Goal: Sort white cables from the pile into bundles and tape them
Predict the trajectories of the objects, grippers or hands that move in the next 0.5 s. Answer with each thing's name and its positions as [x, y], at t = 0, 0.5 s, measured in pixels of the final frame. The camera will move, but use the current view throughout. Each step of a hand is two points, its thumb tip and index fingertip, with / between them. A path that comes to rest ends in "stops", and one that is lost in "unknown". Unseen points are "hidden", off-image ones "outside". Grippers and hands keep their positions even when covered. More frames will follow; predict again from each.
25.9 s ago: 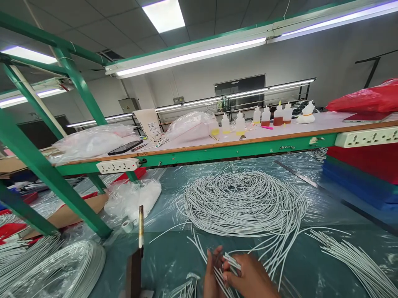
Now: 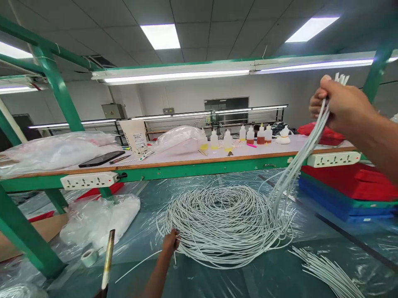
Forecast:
bundle of white cables: [289, 174] [254, 202]
left hand: [175, 221]/[180, 233] [215, 192]/[213, 187]
right hand: [330, 82]/[324, 103] [259, 139]/[258, 157]

